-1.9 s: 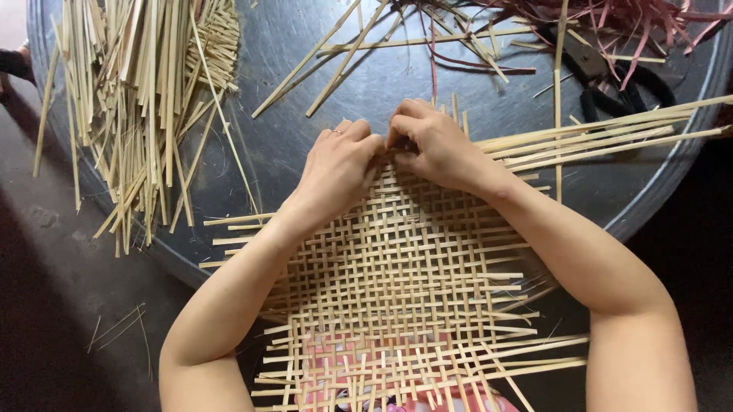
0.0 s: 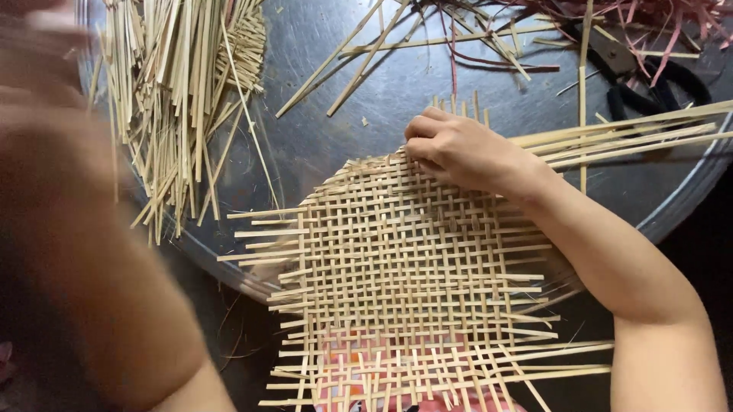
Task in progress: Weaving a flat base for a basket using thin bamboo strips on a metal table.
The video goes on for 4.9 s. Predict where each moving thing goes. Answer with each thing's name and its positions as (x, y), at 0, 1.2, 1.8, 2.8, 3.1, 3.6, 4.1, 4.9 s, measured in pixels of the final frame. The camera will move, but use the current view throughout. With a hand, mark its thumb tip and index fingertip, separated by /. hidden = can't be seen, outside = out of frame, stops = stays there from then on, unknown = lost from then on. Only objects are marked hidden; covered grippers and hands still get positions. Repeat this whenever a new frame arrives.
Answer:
woven bamboo basket base: (401, 280) (414, 284) (417, 279) (417, 272) (413, 272) stops
left hand: (130, 75)/(107, 96) (409, 153)/(405, 146) (405, 159)/(407, 149) (405, 161)/(403, 149) (404, 158)/(408, 150) (405, 159)/(405, 151) (403, 173)/(403, 151) (405, 171)/(408, 153)
right hand: (417, 161)/(415, 156) (422, 151)/(421, 156) (427, 150)/(420, 154) (422, 148)/(420, 149) (429, 145)/(416, 142) (420, 152)/(418, 147) (407, 150)/(422, 153) (419, 150)/(420, 154)

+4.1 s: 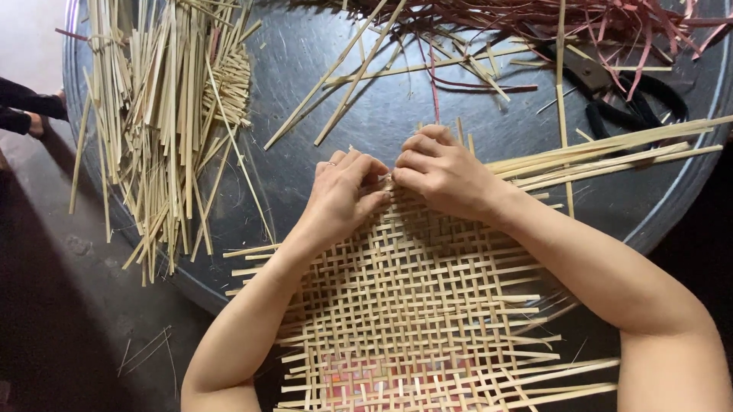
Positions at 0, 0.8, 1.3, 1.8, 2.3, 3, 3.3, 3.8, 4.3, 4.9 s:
left hand: (388, 199)/(386, 177) (389, 197)/(391, 179) (383, 182)/(389, 175) (389, 162)/(388, 177) (392, 170)/(389, 182) (394, 172)/(392, 182) (393, 174)/(393, 181) (393, 183)/(395, 183) (394, 186)/(396, 185) (394, 180)/(394, 190)
right hand: (389, 178)/(404, 180) (402, 176)/(403, 180) (398, 181)/(406, 183) (397, 185)/(404, 185) (395, 184)/(408, 185) (400, 184)/(410, 180) (401, 184)/(413, 180) (407, 179)/(410, 176) (402, 178)/(409, 179) (409, 183)/(410, 181)

